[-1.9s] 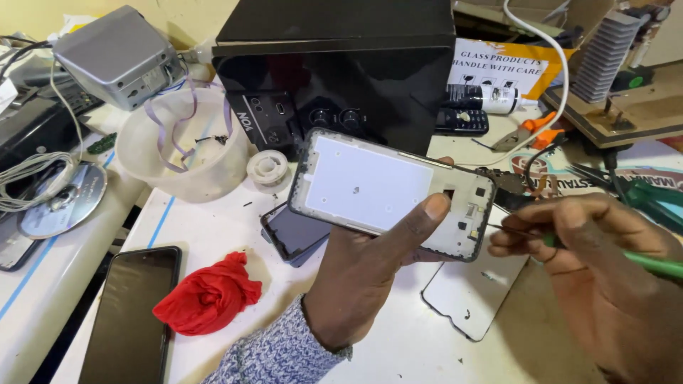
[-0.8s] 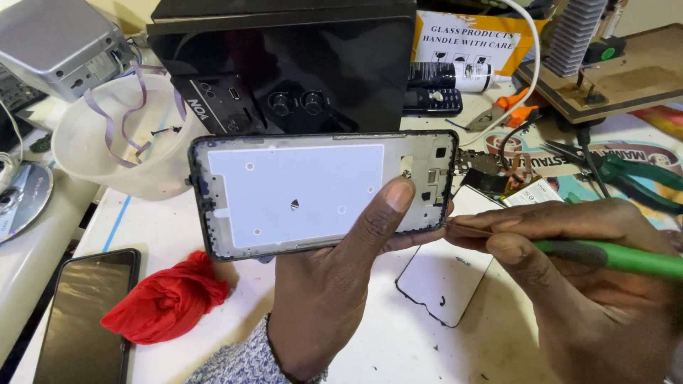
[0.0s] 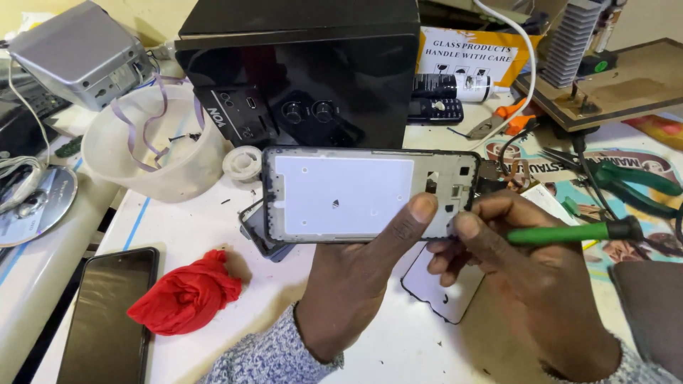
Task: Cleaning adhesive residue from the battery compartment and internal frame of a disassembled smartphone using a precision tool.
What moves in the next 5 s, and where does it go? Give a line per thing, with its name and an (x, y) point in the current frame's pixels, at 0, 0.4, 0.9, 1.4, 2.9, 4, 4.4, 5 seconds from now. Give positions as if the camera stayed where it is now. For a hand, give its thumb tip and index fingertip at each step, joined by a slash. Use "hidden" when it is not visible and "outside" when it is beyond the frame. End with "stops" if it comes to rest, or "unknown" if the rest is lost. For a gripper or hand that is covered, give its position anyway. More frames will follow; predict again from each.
smartphone inner frame with white panel: (369, 196) (443, 167) (466, 195) (468, 199) (393, 200) stops
green precision screwdriver: (550, 235) (632, 201) hidden hidden (458, 269) (463, 267) (461, 269) (456, 282)
left hand: (428, 202)/(432, 199) (272, 144)/(442, 153) (325, 142)/(480, 173) (346, 150)/(479, 161) (395, 180)/(414, 190) (393, 178)/(413, 202) (391, 178)/(411, 197) (390, 177)/(410, 192)
right hand: (464, 221)/(463, 230) (555, 186)/(551, 196) (575, 182)/(580, 191) (576, 191)/(578, 193) (416, 258)/(416, 248) (415, 258)/(415, 251) (417, 258)/(412, 252) (418, 265)/(412, 261)

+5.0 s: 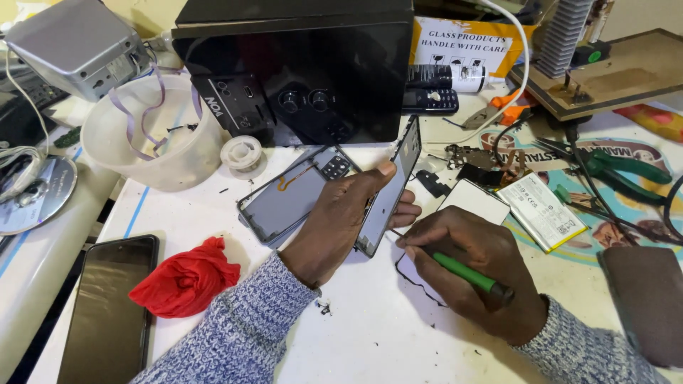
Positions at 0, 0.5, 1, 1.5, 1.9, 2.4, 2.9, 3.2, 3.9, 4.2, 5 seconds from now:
green precision screwdriver: (454, 266) (451, 261) (445, 270) (442, 277) (444, 275) (443, 275) (455, 249) (452, 250) (440, 260) (470, 241) (458, 250)
left hand: (390, 164)/(409, 180) (388, 165)/(408, 177) (384, 159)/(404, 182) (387, 164)/(405, 184) (384, 161)/(404, 183) (381, 158)/(405, 181) (382, 160)/(405, 182) (384, 164)/(406, 185) (391, 171)/(409, 187) (391, 168)/(411, 181) (393, 172)/(416, 193)
right hand: (417, 249)/(411, 246) (412, 248)/(407, 243) (403, 262)/(401, 260) (402, 274)/(395, 269) (401, 274)/(398, 266) (403, 264)/(397, 259) (414, 239)/(415, 238) (422, 231)/(424, 232) (412, 236)/(415, 238) (430, 221)/(437, 214) (422, 228)/(425, 223)

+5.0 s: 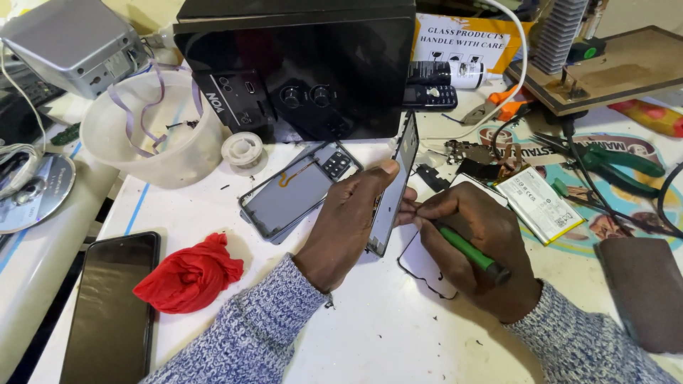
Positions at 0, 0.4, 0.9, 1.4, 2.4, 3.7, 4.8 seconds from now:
smartphone inner frame with white panel: (394, 186) (394, 186) (393, 186) (395, 188) (397, 188) (371, 200) (383, 244)
green precision screwdriver: (459, 242) (463, 239) (462, 246) (458, 238) (462, 243) (553, 201) (515, 204)
left hand: (395, 166)/(417, 187) (393, 164)/(418, 177) (391, 161)/(416, 178) (397, 165)/(416, 191) (397, 165)/(422, 193) (369, 138)/(401, 161) (382, 160)/(449, 201)
right hand: (423, 221)/(426, 216) (427, 219)/(436, 215) (423, 225)/(431, 222) (429, 221)/(435, 212) (426, 222)/(434, 216) (484, 182)/(475, 184) (450, 190)/(471, 193)

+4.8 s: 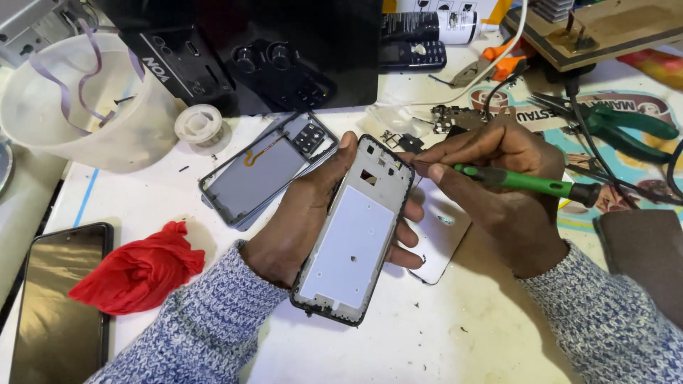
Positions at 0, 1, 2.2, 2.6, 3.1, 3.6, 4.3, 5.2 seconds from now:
green precision screwdriver: (504, 178) (496, 175) (499, 177) (500, 173) (501, 172) (498, 174) (495, 183) (484, 206)
left hand: (349, 131)/(428, 177) (359, 136)/(424, 183) (358, 135)/(413, 174) (361, 135)/(412, 186) (365, 137)/(406, 184) (366, 139)/(409, 193) (362, 135)/(413, 210) (353, 136)/(413, 192)
right hand: (430, 165)/(453, 167) (423, 161)/(442, 166) (430, 168)/(451, 172) (424, 162)/(444, 168) (436, 160)/(453, 169) (429, 166)/(445, 170) (424, 178)/(444, 180) (416, 180)/(436, 182)

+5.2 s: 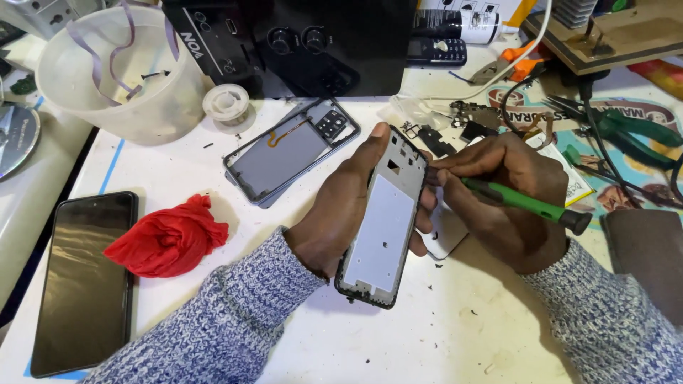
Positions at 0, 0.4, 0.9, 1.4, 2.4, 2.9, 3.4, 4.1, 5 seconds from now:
smartphone inner frame with white panel: (383, 218) (391, 217) (386, 216) (403, 232) (387, 213) (394, 209) (386, 210) (385, 220) (388, 225)
green precision screwdriver: (507, 195) (498, 197) (532, 179) (512, 196) (656, 159) (646, 160) (575, 169) (510, 182) (510, 192)
left hand: (385, 121)/(438, 179) (390, 123)/(432, 193) (385, 122)/(434, 186) (424, 139)/(439, 208) (389, 121)/(451, 163) (395, 119)/(475, 152) (391, 114)/(461, 158) (406, 122)/(433, 190) (416, 130)/(436, 180)
right hand: (442, 168)/(460, 171) (433, 167)/(442, 164) (465, 148)/(479, 155) (444, 161)/(452, 157) (558, 147)/(538, 153) (523, 127)/(520, 141) (492, 139)/(490, 133) (433, 167)/(453, 160) (436, 178)/(457, 179)

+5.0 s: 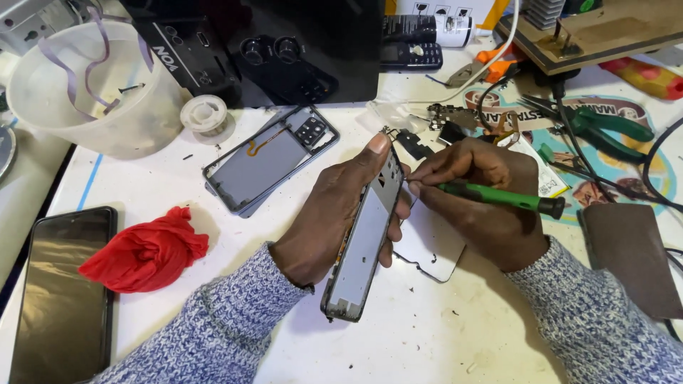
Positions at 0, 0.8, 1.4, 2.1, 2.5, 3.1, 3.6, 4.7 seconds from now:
smartphone inner frame with white panel: (364, 230) (355, 225) (352, 224) (357, 233) (361, 235) (362, 228) (373, 237) (380, 261)
green precision screwdriver: (483, 193) (484, 204) (488, 198) (485, 200) (490, 194) (492, 193) (537, 208) (487, 233)
left hand: (385, 136)/(410, 184) (363, 128)/(417, 188) (363, 125)/(415, 185) (375, 136)/(409, 185) (384, 139)/(412, 184) (374, 134)/(412, 181) (367, 132)/(446, 161) (394, 156)/(442, 234)
right hand: (412, 181)/(432, 182) (417, 177)/(428, 183) (417, 170)/(438, 174) (413, 181)/(430, 188) (415, 190)/(442, 189) (414, 194)/(442, 189) (435, 179)/(460, 166) (396, 194)/(427, 208)

